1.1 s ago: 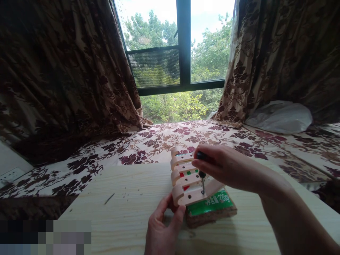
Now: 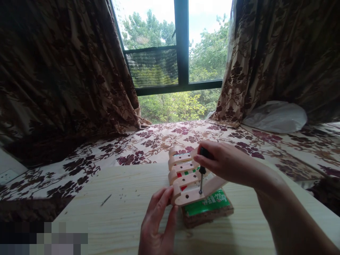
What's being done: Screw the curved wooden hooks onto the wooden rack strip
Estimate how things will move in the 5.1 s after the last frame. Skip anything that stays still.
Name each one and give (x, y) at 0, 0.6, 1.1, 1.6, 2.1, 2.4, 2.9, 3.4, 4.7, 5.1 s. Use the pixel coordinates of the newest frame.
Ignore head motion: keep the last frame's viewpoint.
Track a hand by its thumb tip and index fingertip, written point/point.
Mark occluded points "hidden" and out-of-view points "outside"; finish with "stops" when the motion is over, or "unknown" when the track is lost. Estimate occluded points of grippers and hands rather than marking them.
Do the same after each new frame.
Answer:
right hand: (195, 157)/(202, 161) (193, 160)/(200, 163) (195, 158)/(201, 161) (196, 165)/(200, 165) (198, 164)/(202, 167) (196, 158)/(203, 165) (196, 154)/(203, 160) (196, 159)/(202, 162) (196, 157)/(201, 162) (196, 165)/(200, 168)

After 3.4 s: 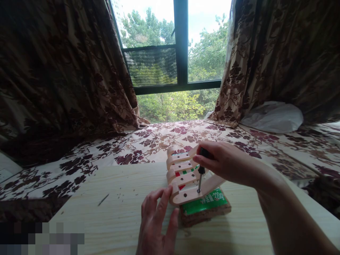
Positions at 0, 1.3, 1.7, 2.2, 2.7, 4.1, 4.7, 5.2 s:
black-handled screwdriver: (201, 169) (201, 168) (203, 172) (206, 172) (207, 194) (205, 197) (207, 170) (205, 174)
left hand: (172, 211)/(170, 189) (172, 210)/(171, 188) (173, 211)/(171, 189) (168, 207)/(166, 188) (171, 205)/(166, 185) (170, 207)/(167, 187) (170, 206)/(164, 185) (170, 206)/(166, 188)
right hand: (194, 158)/(200, 162) (194, 157)/(199, 161) (194, 164)/(198, 167) (202, 160)/(207, 168) (222, 204)/(209, 197) (217, 208)/(204, 197) (206, 164)/(209, 169) (204, 168)/(207, 172)

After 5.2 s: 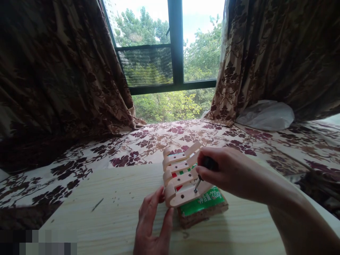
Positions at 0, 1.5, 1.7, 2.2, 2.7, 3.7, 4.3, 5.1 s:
black-handled screwdriver: (202, 174) (198, 171) (198, 172) (195, 172) (195, 174) (197, 172) stops
right hand: (201, 169)/(204, 173) (192, 164)/(197, 165) (192, 164)/(197, 167) (189, 163)/(192, 165) (191, 167)/(194, 170) (190, 163)/(198, 167) stops

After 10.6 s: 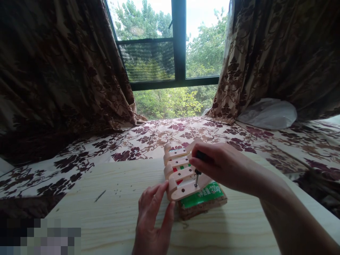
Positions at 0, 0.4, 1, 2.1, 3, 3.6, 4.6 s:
right hand: (193, 162)/(198, 166) (193, 164)/(196, 166) (193, 156)/(197, 160) (195, 150)/(202, 156) (194, 152)/(198, 157) (196, 153)/(200, 156) (192, 154)/(195, 157)

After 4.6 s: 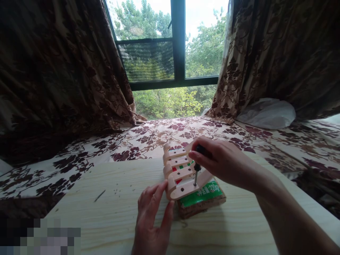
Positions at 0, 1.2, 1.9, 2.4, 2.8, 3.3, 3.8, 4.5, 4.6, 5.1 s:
left hand: (170, 203)/(167, 183) (169, 203)/(167, 184) (169, 202)/(167, 183) (169, 202)/(168, 184) (169, 203)/(167, 184) (169, 202)/(168, 184) (193, 236)/(202, 220) (204, 222)/(208, 203) (201, 218)/(207, 202) (196, 212)/(207, 202)

